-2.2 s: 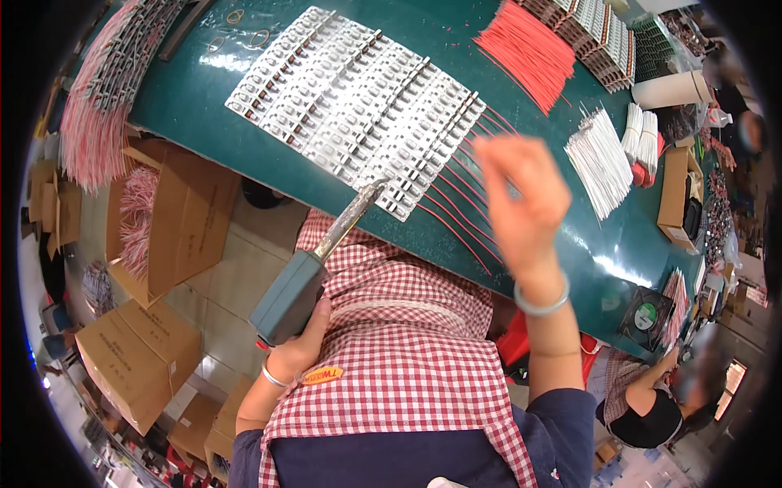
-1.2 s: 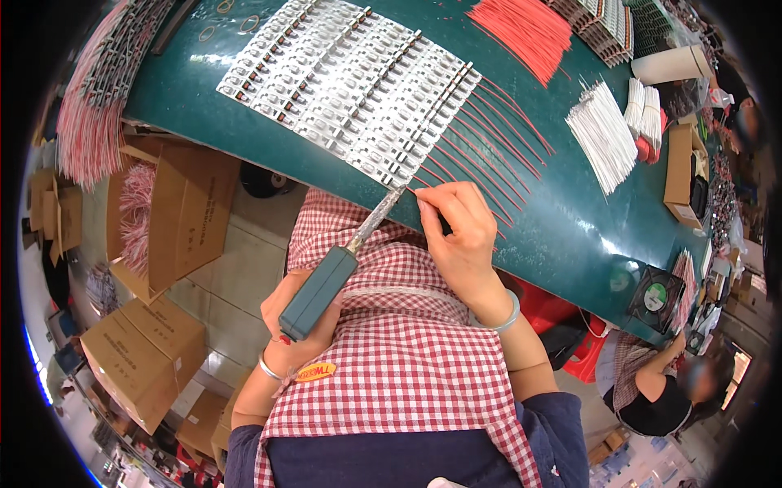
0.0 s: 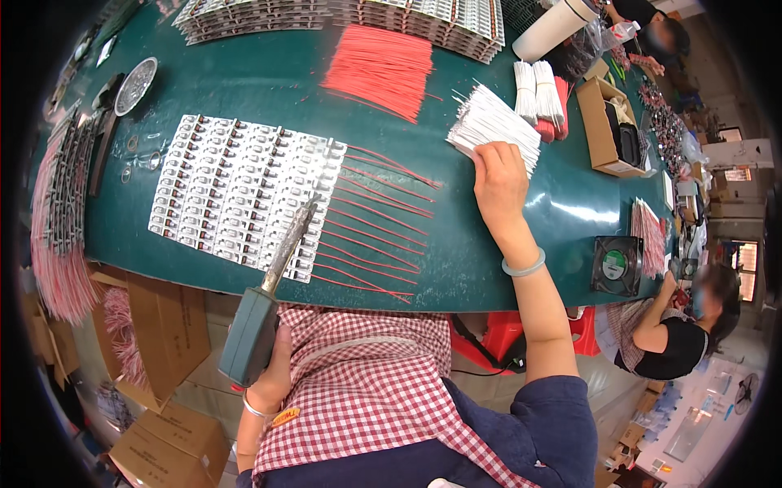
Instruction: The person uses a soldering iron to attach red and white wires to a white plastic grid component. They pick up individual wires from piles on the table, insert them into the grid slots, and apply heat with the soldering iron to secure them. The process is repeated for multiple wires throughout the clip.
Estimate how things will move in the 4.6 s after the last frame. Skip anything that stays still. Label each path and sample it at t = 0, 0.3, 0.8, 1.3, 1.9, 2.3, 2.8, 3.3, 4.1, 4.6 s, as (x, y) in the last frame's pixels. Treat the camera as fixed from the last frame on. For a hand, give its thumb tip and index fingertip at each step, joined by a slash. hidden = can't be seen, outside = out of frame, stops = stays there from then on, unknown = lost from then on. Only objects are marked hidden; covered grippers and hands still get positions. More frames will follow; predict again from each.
dark green soldering gun: (255, 320) (258, 311) (241, 310) (249, 290) (286, 236) (295, 236) (294, 246) (282, 255) (299, 253) (280, 274)
small bunch of white wires: (489, 146) (489, 146) (425, 136) (392, 140) (400, 169) (401, 169) (402, 168) (399, 165) (400, 177) (398, 174)
left hand: (277, 329)/(263, 311) (284, 327)/(274, 304) (274, 320)/(257, 295) (277, 307)/(260, 277) (300, 262)/(291, 246) (304, 260)/(295, 251) (305, 270)/(296, 259) (299, 277)/(287, 256) (306, 279)/(296, 266) (299, 295)/(286, 277)
right hand: (476, 157)/(478, 151) (484, 156)/(479, 146) (446, 143)/(444, 134) (411, 153)/(398, 139) (374, 176)/(360, 159) (378, 178)/(360, 158) (376, 179)/(360, 157) (376, 179)/(361, 157) (370, 190)/(358, 167) (373, 187)/(358, 166)

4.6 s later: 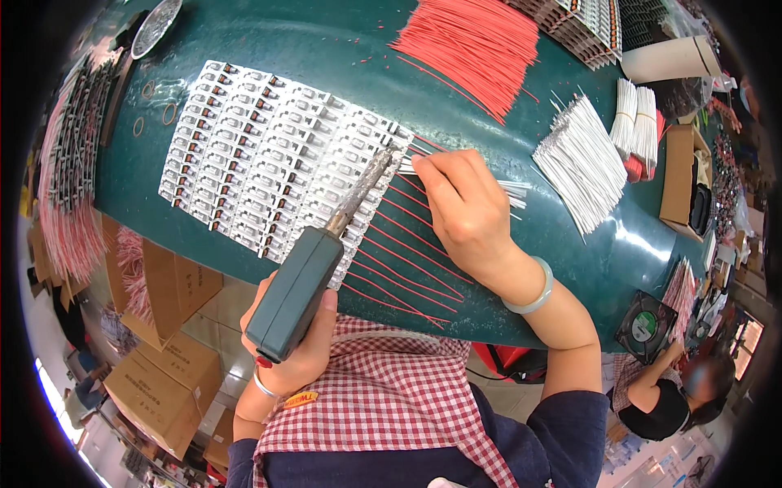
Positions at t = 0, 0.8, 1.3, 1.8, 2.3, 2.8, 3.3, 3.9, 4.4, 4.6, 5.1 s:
dark green soldering gun: (307, 271) (327, 267) (312, 278) (316, 282) (319, 280) (319, 285) (303, 294) (319, 290) (306, 302) (304, 303) (314, 299)
small bunch of white wires: (468, 181) (465, 190) (464, 191) (460, 202) (457, 203) (456, 205) (455, 205) (451, 212) (451, 210) (451, 211) (445, 219)
left hand: (326, 298)/(314, 277) (332, 292)/(321, 282) (328, 303)/(315, 287) (327, 305)/(314, 287) (326, 305)/(317, 289) (326, 308)/(317, 297) (317, 318)/(305, 299) (324, 314)/(315, 303) (319, 321)/(309, 306) stops
right hand: (433, 185)/(422, 160) (429, 195)/(414, 168) (429, 194)/(414, 169) (426, 204)/(411, 179) (422, 205)/(407, 181) (422, 205)/(407, 181) (421, 209)/(405, 187) (414, 217)/(400, 193) (410, 219)/(403, 192) (410, 220)/(402, 195) (411, 225)/(395, 205)

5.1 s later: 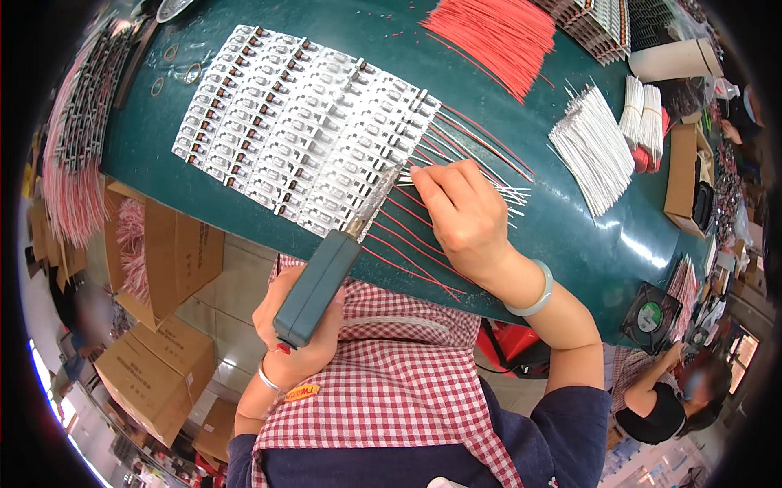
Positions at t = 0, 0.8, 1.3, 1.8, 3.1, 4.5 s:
dark green soldering gun: (329, 267) (313, 279) (324, 274) (327, 274) (325, 281) (321, 288)
small bunch of white wires: (468, 189) (467, 192) (462, 199) (461, 199) (453, 212) (447, 222)
left hand: (333, 293)/(320, 276) (327, 304)/(311, 284) (331, 300)/(316, 280) (329, 299)/(315, 283) (331, 305)/(319, 292) (327, 312)/(316, 301)
right hand: (433, 195)/(420, 171) (430, 197)/(419, 173) (424, 203)/(413, 179) (420, 202)/(414, 179) (414, 214)/(408, 191) (410, 221)/(403, 201)

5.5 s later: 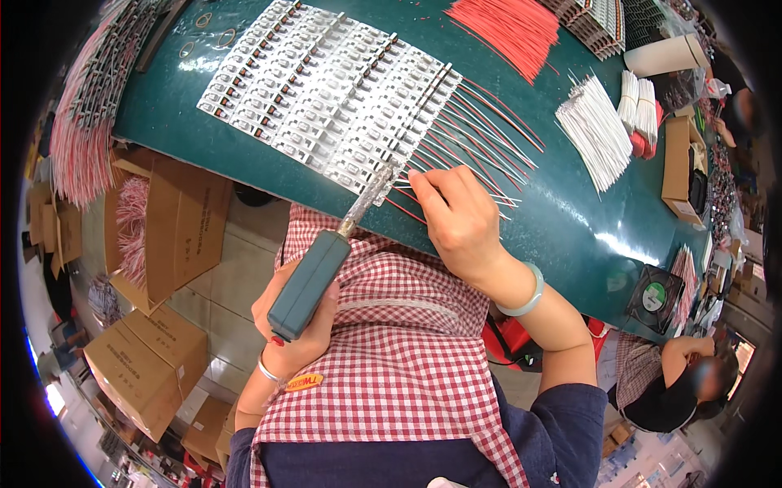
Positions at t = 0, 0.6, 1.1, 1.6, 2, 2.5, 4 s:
dark green soldering gun: (320, 266) (328, 266) (311, 275) (322, 272) (326, 271) (313, 281) (290, 289)
small bunch of white wires: (461, 196) (460, 197) (455, 198) (453, 204) (453, 205) (452, 207) (435, 219)
left hand: (331, 286)/(318, 266) (333, 288)/(324, 274) (327, 294)/(312, 271) (330, 292)/(317, 275) (331, 290)/(320, 278) (324, 296)/(312, 280) (314, 308)/(300, 290)
right hand: (427, 196)/(417, 175) (424, 197)/(415, 174) (422, 200)/(411, 179) (420, 204)/(411, 184) (421, 203)/(410, 185) (419, 201)/(411, 185) (414, 223)/(402, 191)

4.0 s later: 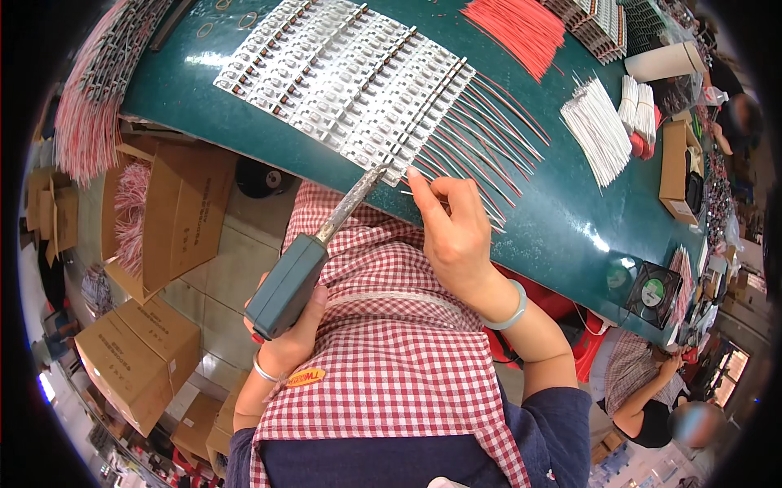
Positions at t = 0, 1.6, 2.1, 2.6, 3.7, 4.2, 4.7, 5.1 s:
dark green soldering gun: (297, 272) (50, 324) (159, 152) (198, 132) (230, 233) (273, 263) (278, 261) (266, 271)
small bunch of white wires: hidden hidden (595, 138) (592, 134) (409, 156) (400, 173) stops
left hand: (321, 292)/(306, 273) (70, 280)/(49, 267) (191, 165)/(189, 151) (232, 157)/(226, 140) (262, 262)/(240, 228) (285, 281)/(275, 266) (284, 278)/(276, 266) (280, 282)/(269, 265)
right hand: (426, 208)/(417, 175) (463, 179)/(467, 178) (574, 138)/(577, 133) (586, 141)/(583, 123) (387, 167)/(368, 144) (378, 189)/(361, 158) stops

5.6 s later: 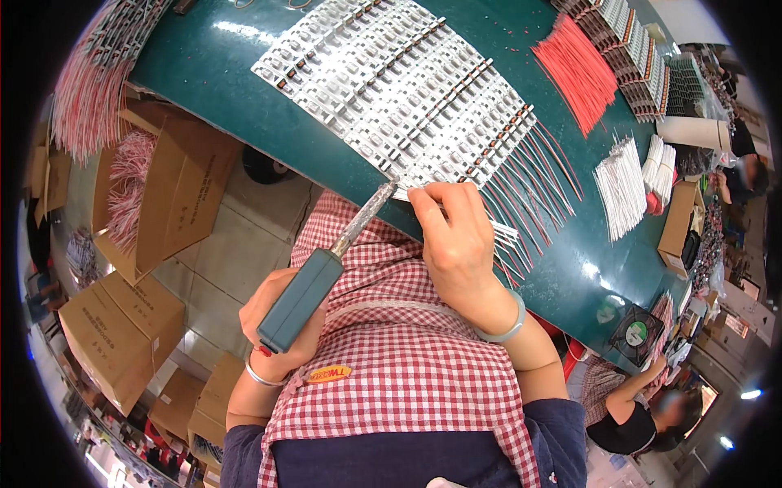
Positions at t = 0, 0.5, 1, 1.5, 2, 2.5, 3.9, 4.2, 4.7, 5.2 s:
dark green soldering gun: (312, 282) (314, 281) (306, 281) (318, 273) (323, 270) (305, 271) (310, 266) (318, 258) (335, 251) (317, 261)
small bunch of white wires: (455, 211) (453, 209) (453, 209) (458, 205) (457, 206) (461, 202) (467, 195) (476, 187) stops
left hand: (316, 299)/(311, 282) (316, 296)/(312, 282) (316, 295)/(310, 279) (325, 288)/(320, 272) (324, 287)/(320, 272) (323, 289)/(313, 269) (328, 283)/(316, 261) (332, 276)/(320, 254) (342, 268)/(332, 252) (330, 271)/(324, 252)
right hand: (426, 219)/(418, 189) (425, 216)/(416, 186) (423, 215)/(416, 186) (429, 209)/(423, 180) (427, 210)/(421, 179) (433, 205)/(428, 180) (437, 200)/(431, 170) (446, 191)/(442, 161) stops

